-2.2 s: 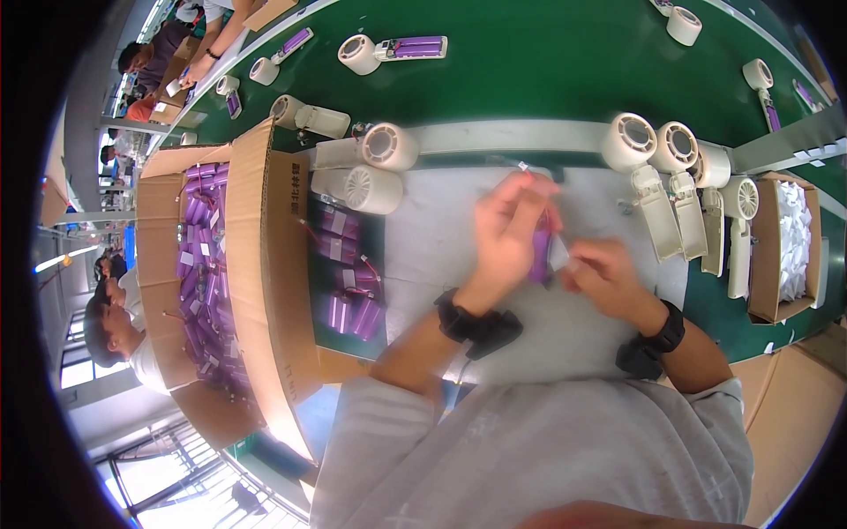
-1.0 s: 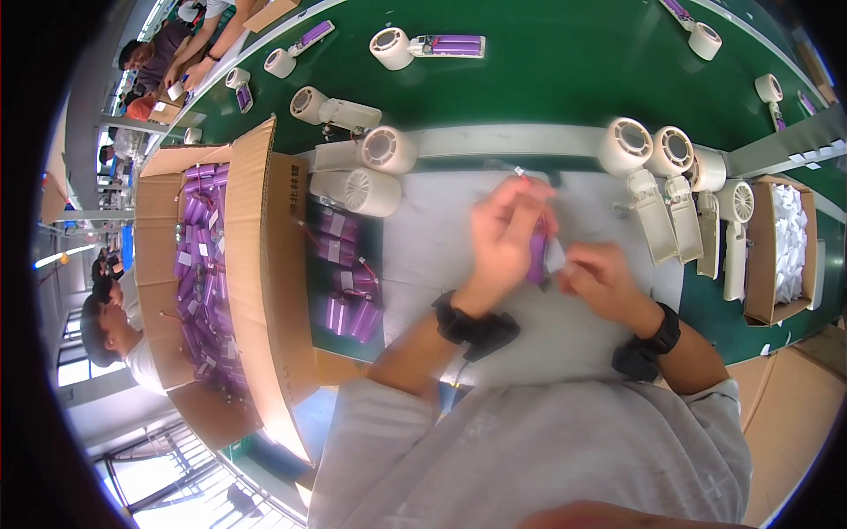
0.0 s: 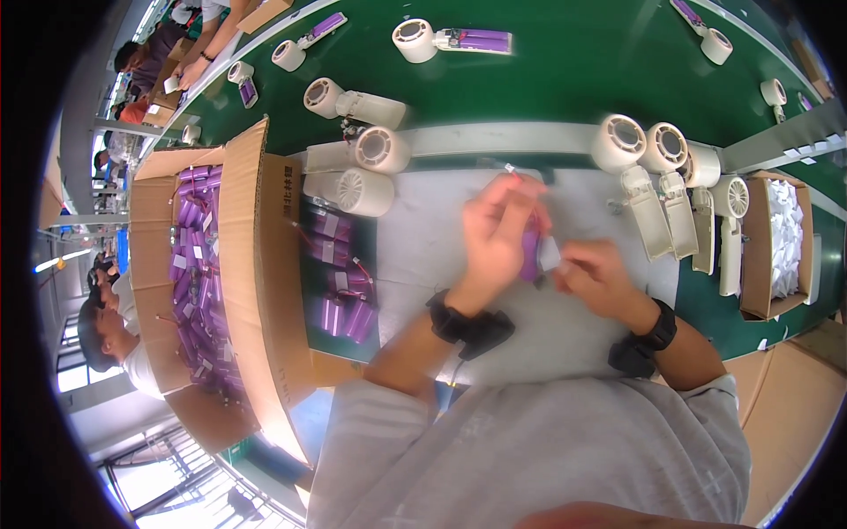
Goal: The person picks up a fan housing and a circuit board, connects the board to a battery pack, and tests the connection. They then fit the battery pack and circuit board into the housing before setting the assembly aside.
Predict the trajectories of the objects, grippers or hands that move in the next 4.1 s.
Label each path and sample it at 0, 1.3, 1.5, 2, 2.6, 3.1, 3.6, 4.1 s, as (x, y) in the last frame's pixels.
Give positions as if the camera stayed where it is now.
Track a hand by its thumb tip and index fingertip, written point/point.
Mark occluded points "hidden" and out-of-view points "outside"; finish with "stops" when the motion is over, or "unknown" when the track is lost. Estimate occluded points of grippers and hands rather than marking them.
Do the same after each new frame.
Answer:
purple battery pack: (531, 247) (520, 176) (515, 161) (515, 172) (514, 186) (544, 206) (608, 257) (587, 252)
white fan housing: (351, 103) (351, 103) (387, 104) (523, 207) (567, 237) stops
left hand: (527, 189)/(541, 192) (475, 125)/(499, 128) (478, 130)/(501, 134) (447, 133)/(472, 132) (474, 126)/(498, 130) (512, 132)/(539, 133) (565, 207)/(561, 181) (561, 273)/(574, 236)
right hand: (561, 266)/(565, 278) (484, 103)/(479, 79) (481, 115)/(483, 100) (574, 247)/(598, 236) (585, 271)/(600, 245) (546, 231)/(556, 184) (611, 279)/(596, 211) (564, 260)/(574, 239)

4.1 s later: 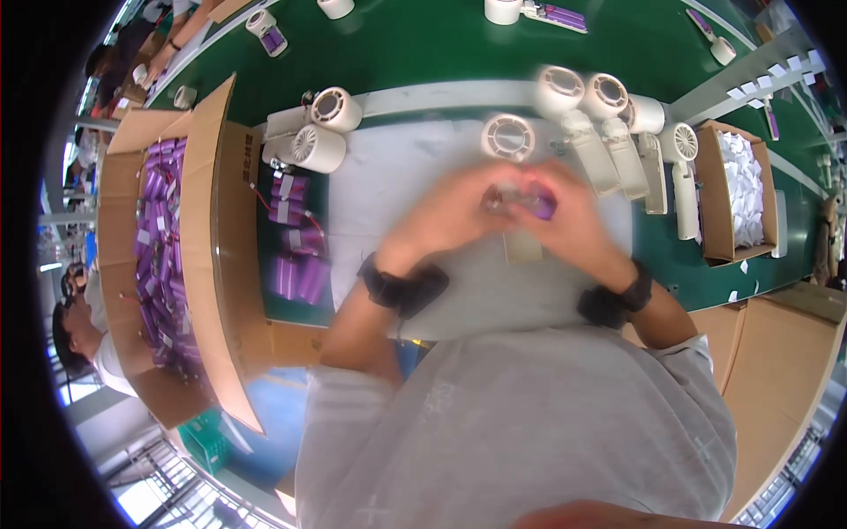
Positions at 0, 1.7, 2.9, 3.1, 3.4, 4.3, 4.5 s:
purple battery pack: (537, 202) (537, 227) (549, 206) (547, 216) stops
left hand: (512, 225)/(522, 185) (491, 220)/(503, 200) (498, 214)/(501, 198) (498, 211)/(500, 200) (494, 213)/(505, 199) (485, 214)/(496, 184) (486, 213)/(495, 183)
right hand: (514, 212)/(523, 190) (509, 244)/(511, 205) (519, 212)/(515, 199) (512, 216)/(509, 202) stops

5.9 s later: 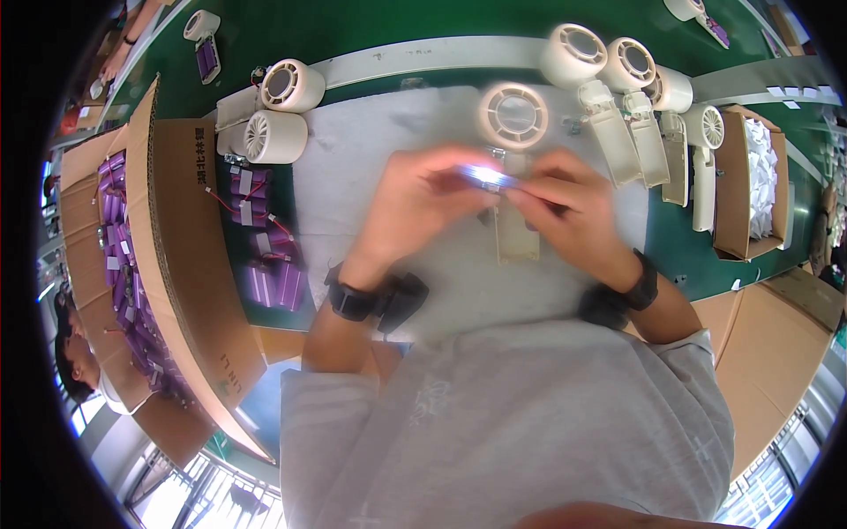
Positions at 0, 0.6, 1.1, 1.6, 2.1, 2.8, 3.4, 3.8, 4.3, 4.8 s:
small circuit board: (488, 179) (504, 176) (518, 178) (522, 179) (520, 181) (518, 180) (525, 194) (527, 198) (525, 193) (521, 191)
left hand: (483, 202)/(494, 170) (480, 201)/(513, 163) (481, 196)/(504, 168) (485, 195)/(507, 170) (485, 199)/(507, 178) (481, 199)/(506, 178) (489, 214)/(509, 192) (492, 215)/(509, 194) (495, 211)/(512, 178) (493, 203)/(513, 175)
right hand: (513, 196)/(511, 186) (512, 193)/(516, 157) (509, 196)/(521, 160) (513, 198)/(521, 157) (513, 200)/(517, 163) (521, 197)/(520, 165) (532, 204)/(534, 182) (531, 208)/(537, 184) (534, 203)/(541, 185) (539, 202)/(542, 183)

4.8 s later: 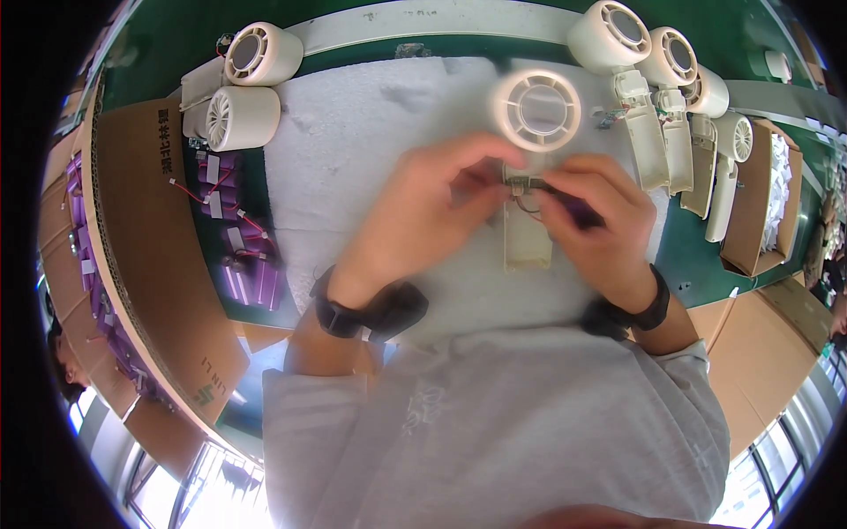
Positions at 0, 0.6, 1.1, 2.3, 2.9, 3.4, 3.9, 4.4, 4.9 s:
purple battery pack: (580, 210) (585, 199) (581, 207) (583, 217) (566, 234) (516, 218) (510, 218) (512, 212) (512, 206)
white fan housing: (533, 164) (533, 164) (533, 164) (499, 135) stops
small circuit board: (525, 185) (535, 184) (537, 188) (507, 156) hidden hidden hidden hidden hidden
left hand: (493, 196)/(518, 167) (490, 186)/(532, 167) (496, 186)/(538, 169) (478, 182)/(511, 141) (490, 179)/(516, 138) (488, 173)/(512, 138) stops
right hand: (544, 197)/(550, 179) (542, 189)/(555, 172) (539, 215)/(552, 179) (611, 299)/(542, 160) (561, 295)/(555, 160) (513, 260)/(521, 195) (520, 255)/(515, 197) (525, 248)/(511, 199) (526, 244)/(521, 209)

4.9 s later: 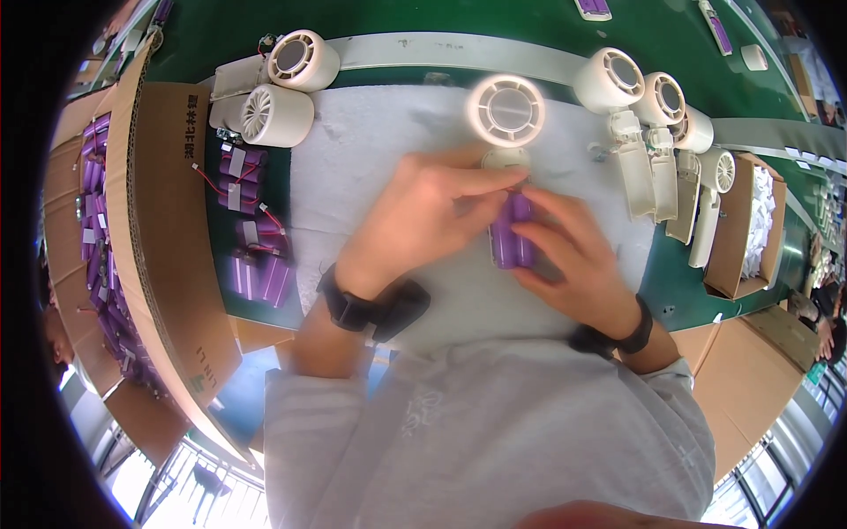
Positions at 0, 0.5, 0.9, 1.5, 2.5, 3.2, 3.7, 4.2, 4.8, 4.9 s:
purple battery pack: (512, 230) (516, 225) (516, 221) (509, 206) (496, 168) outside stops
white fan housing: (507, 163) (510, 161) (509, 161) (507, 164) (499, 128) outside stops
white fan housing: (625, 127) (625, 127) (625, 127) (625, 127) (625, 127) (602, 124) (560, 168) (581, 178) stops
purple battery pack: (259, 233) (259, 233) (259, 233) (259, 233) (259, 233) (259, 233) (251, 211) (456, 279) (571, 199) (570, 197)
small circuit board: (598, 151) (598, 151) (598, 151) (598, 151) (598, 151) (598, 151) (524, 188) (519, 192) (480, 175) (482, 172)
left hand: (491, 197)/(519, 170) (490, 195)/(518, 168) (494, 212)/(523, 168) (495, 215)/(521, 168) (466, 166)/(481, 127) (458, 129)/(464, 114) (283, 190)/(270, 182) (408, 286)/(406, 275) (498, 196)/(503, 152) (494, 200)/(503, 160)
right hand: (523, 266)/(522, 231) (523, 259)/(524, 228) (518, 253)/(522, 213) (507, 215)/(521, 182) (505, 206)/(503, 154) (587, 185)/(582, 137) (539, 229)/(525, 210) (518, 234)/(530, 217) (532, 184)/(547, 168) (533, 187)/(547, 170)

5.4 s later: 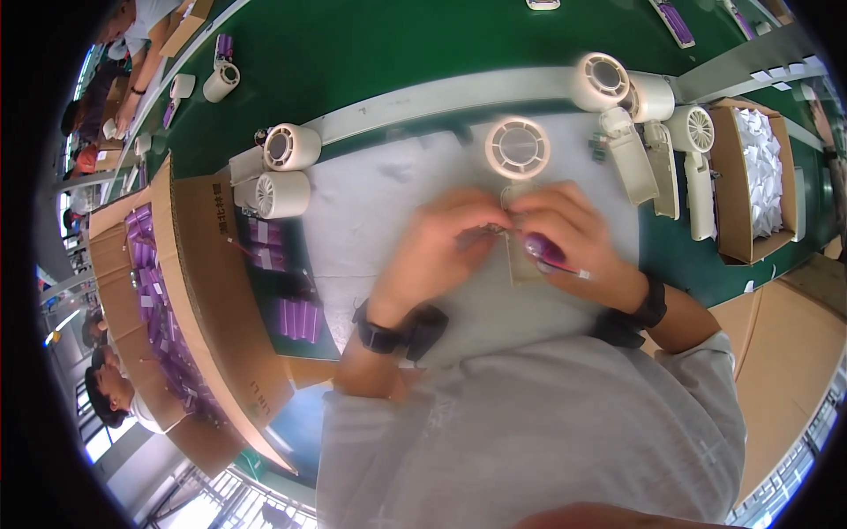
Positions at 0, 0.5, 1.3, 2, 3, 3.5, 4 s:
purple battery pack: (543, 249) (543, 244) (533, 242) (552, 233) (590, 223) (575, 247) hidden
left hand: (484, 238)/(502, 220) (497, 240)/(507, 215) (483, 237)/(513, 228) (505, 240)/(503, 223) (499, 240)/(508, 223) (503, 240)/(512, 224) (516, 231)/(518, 227)
right hand: (531, 241)/(526, 223) (536, 237)/(525, 223) (529, 240)/(510, 204) (540, 231)/(525, 200) (554, 219)/(567, 211) (537, 239)/(548, 235) (526, 241)/(539, 238)

